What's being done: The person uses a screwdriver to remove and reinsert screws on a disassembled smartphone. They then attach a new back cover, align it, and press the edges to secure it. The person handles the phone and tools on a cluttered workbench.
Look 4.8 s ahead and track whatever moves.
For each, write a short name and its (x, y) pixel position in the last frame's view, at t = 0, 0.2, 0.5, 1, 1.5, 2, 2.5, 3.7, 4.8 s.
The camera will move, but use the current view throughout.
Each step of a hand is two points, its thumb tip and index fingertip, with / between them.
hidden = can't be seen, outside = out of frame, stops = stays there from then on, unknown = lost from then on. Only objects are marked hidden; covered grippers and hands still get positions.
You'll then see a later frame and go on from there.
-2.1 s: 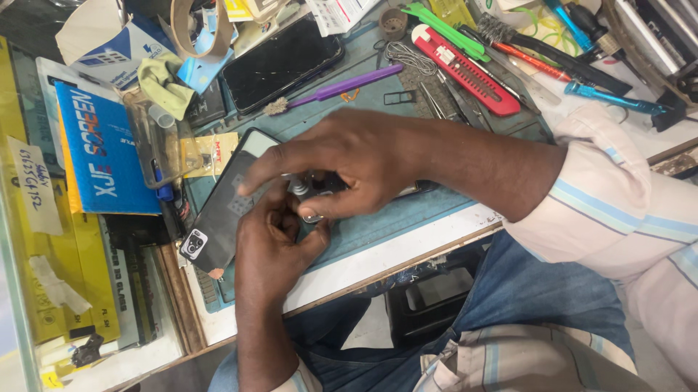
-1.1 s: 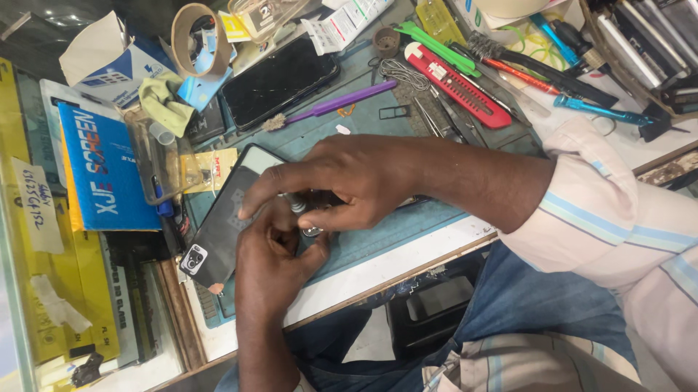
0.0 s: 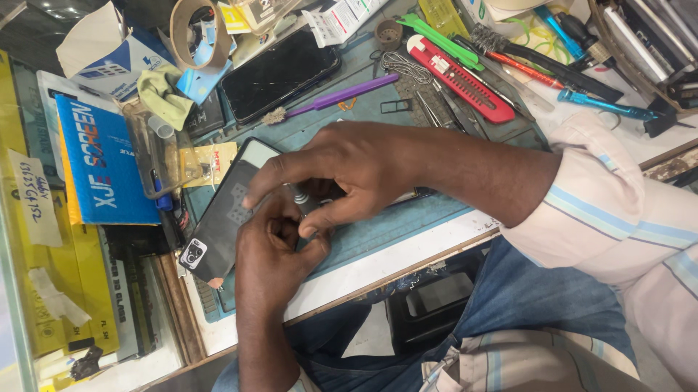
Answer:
silver precision screwdriver: (304, 200) (304, 198) (302, 192) (319, 59) (338, 112) (335, 117) (329, 121) hidden hidden
iridescent blue back cover: (225, 222) (225, 222) (225, 222) (225, 222) (225, 222) (225, 222) (222, 224) (259, 190) (322, 186)
left hand: (328, 230)/(308, 209) (326, 231)/(308, 217) (328, 227)/(297, 182) (324, 223)/(292, 170) (327, 228)/(292, 174) (341, 247)/(295, 186) (238, 259)/(159, 212) (266, 241)/(197, 187) (267, 206)/(263, 191)
right hand: (311, 236)/(257, 199) (309, 235)/(256, 203) (303, 229)/(258, 190) (303, 76)/(276, 29) (334, 131)/(298, 99) (337, 137)/(316, 113) (335, 135)/(315, 113) (297, 110)/(280, 88) (332, 147)/(307, 178)

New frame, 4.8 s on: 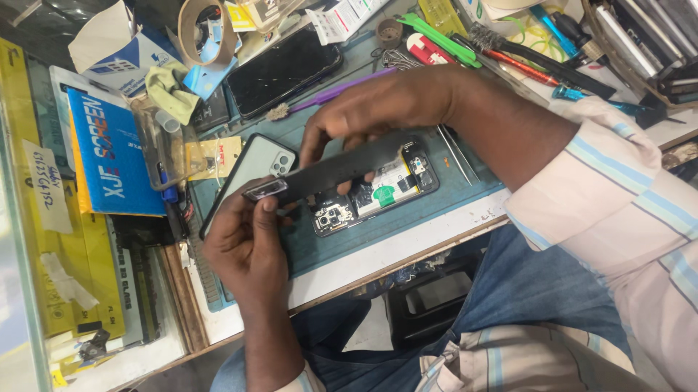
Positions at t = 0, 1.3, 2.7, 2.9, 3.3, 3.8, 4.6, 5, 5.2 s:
purple-framed smartphone: (372, 188) (372, 188) (371, 188) (371, 188) (371, 187) (371, 188) (369, 189) (359, 190) (352, 189)
iridescent blue back cover: (325, 174) (370, 184) (370, 187) (371, 187) (371, 186) (371, 186) (369, 188) (359, 189) (352, 188)
left hand: (271, 198)/(267, 184) (344, 233)/(288, 151) (346, 238)/(297, 157) (348, 239)/(296, 156) (347, 239)/(308, 166) (341, 240)/(315, 178) (347, 234)/(317, 175) (323, 218)/(290, 170) (303, 203)/(310, 204)
right hand: (335, 136)/(310, 170) (361, 177)/(317, 161) (362, 181)/(320, 163) (361, 180)/(325, 159) (365, 178)/(346, 162) (365, 180)/(353, 159) (356, 191)/(354, 163) (354, 194)/(348, 168) (349, 192)/(345, 168)

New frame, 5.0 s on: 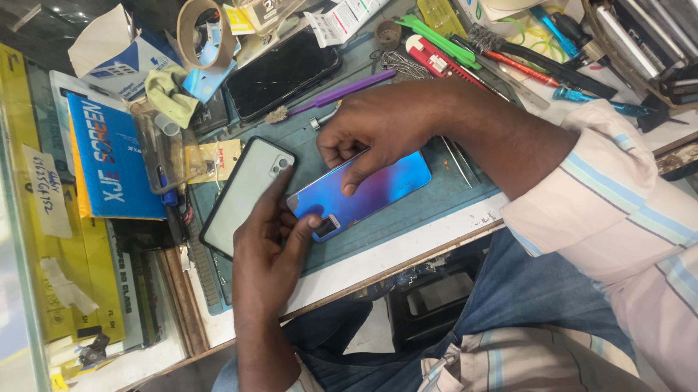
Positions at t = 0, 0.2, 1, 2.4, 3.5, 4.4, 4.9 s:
purple-framed smartphone: (360, 192) (353, 191) (278, 176) (276, 191) (306, 188) (249, 181) (238, 187)
iridescent blue back cover: (360, 191) (353, 190) (278, 175) (273, 188) (301, 184) hidden hidden
left hand: (323, 219)/(290, 171) (303, 205)/(311, 205) (225, 212)/(231, 215) (180, 222)/(212, 201) (301, 216)/(287, 199) (246, 201)/(248, 183) (238, 204)/(223, 182)
right hand: (355, 196)/(348, 169) (349, 193)/(345, 169) (321, 151)/(305, 133) (312, 165)/(264, 164) (332, 187)/(317, 173) (395, 110)/(392, 93) (317, 187)/(308, 179)

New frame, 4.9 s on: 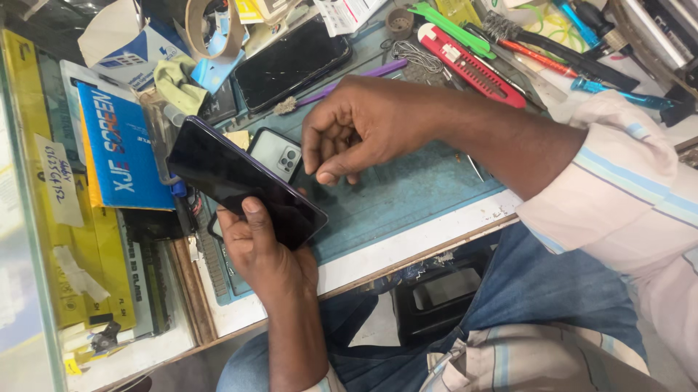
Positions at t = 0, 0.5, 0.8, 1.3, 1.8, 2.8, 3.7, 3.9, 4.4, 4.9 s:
purple-framed smartphone: (248, 183) (245, 184) (247, 184) (245, 183) (253, 181) (259, 181) (299, 181) (307, 182) (289, 175) (271, 178)
iridescent blue back cover: hidden hidden hidden hidden hidden hidden hidden hidden (286, 172) (269, 175)
left hand: (248, 201)/(232, 178) (254, 203)/(223, 175) (263, 202)/(229, 179) (260, 202)/(226, 181) (267, 200)/(236, 180) (271, 200)/(243, 177) (294, 210)/(271, 185) (297, 214)/(276, 189) (265, 209)/(245, 199) (252, 210)/(230, 197)
right hand: (328, 183)/(319, 175) (332, 192)/(325, 188) (337, 199)/(329, 191) (341, 196)/(323, 188) (341, 200)/(336, 196) (340, 203)/(338, 201) (322, 171)/(306, 150) (323, 195)/(296, 178) (319, 177)/(296, 158) (308, 170)/(285, 153)

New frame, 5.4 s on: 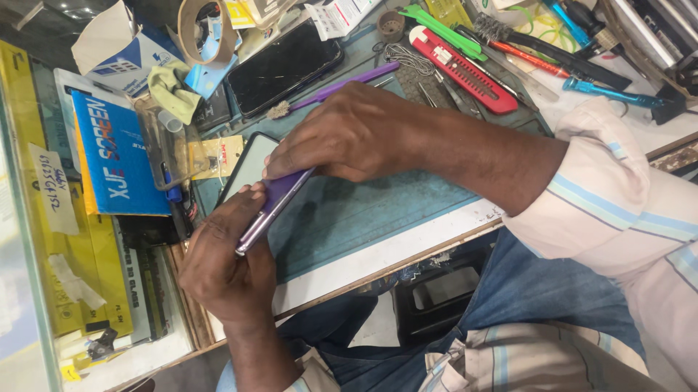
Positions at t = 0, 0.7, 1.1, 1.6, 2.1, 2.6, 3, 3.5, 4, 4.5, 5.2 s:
purple-framed smartphone: (285, 192) (287, 185) (289, 177) (300, 165) (323, 174) (337, 179) (336, 171) (310, 175) (302, 182) (282, 189) (275, 117)
iridescent blue back cover: (281, 188) (285, 184) (288, 176) (300, 164) (323, 173) (336, 178) (335, 170) (308, 173) (298, 177) (278, 186) hidden
left hand: (248, 212)/(255, 193) (293, 228)/(256, 189) (268, 206)/(257, 170) (293, 203)/(251, 163) (324, 208)/(280, 160) (346, 224)/(291, 177) (343, 218)/(285, 167) (289, 206)/(271, 174) (293, 206)/(278, 180) (280, 205)/(261, 177) (284, 211)/(216, 159)
right hand: (311, 170)/(275, 170) (305, 155)/(273, 160) (315, 149)/(274, 151) (340, 178)/(266, 93) (375, 178)/(316, 124) (385, 184)/(327, 137) (377, 177)/(322, 123) (341, 177)/(303, 142) (332, 159)/(296, 155) (306, 174)/(285, 162) (304, 118)/(293, 98)

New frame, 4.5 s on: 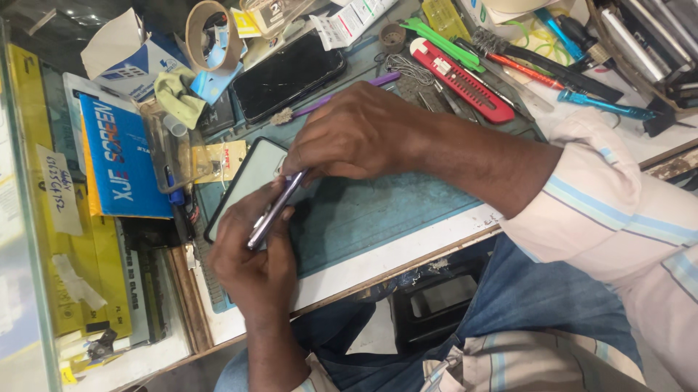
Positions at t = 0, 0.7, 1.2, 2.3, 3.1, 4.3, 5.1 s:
purple-framed smartphone: (287, 194) (281, 126) (287, 58) (294, 152) (276, 164) (254, 164) (299, 174)
translucent black-edged phone case: (252, 194) (258, 196) (230, 180) (287, 149) (272, 160) (252, 161) (297, 169)
left hand: (284, 209)/(268, 182) (287, 217)/(222, 165) (234, 166)/(217, 152) (237, 182)/(222, 154) (227, 194)/(228, 169) (193, 199)/(199, 173) (250, 196)/(253, 171)
right hand: (310, 180)/(290, 168) (309, 127)/(300, 108) (311, 75)/(311, 56) (305, 152)/(302, 105) (314, 156)/(321, 114) (320, 152)/(327, 140) (316, 174)/(292, 151)

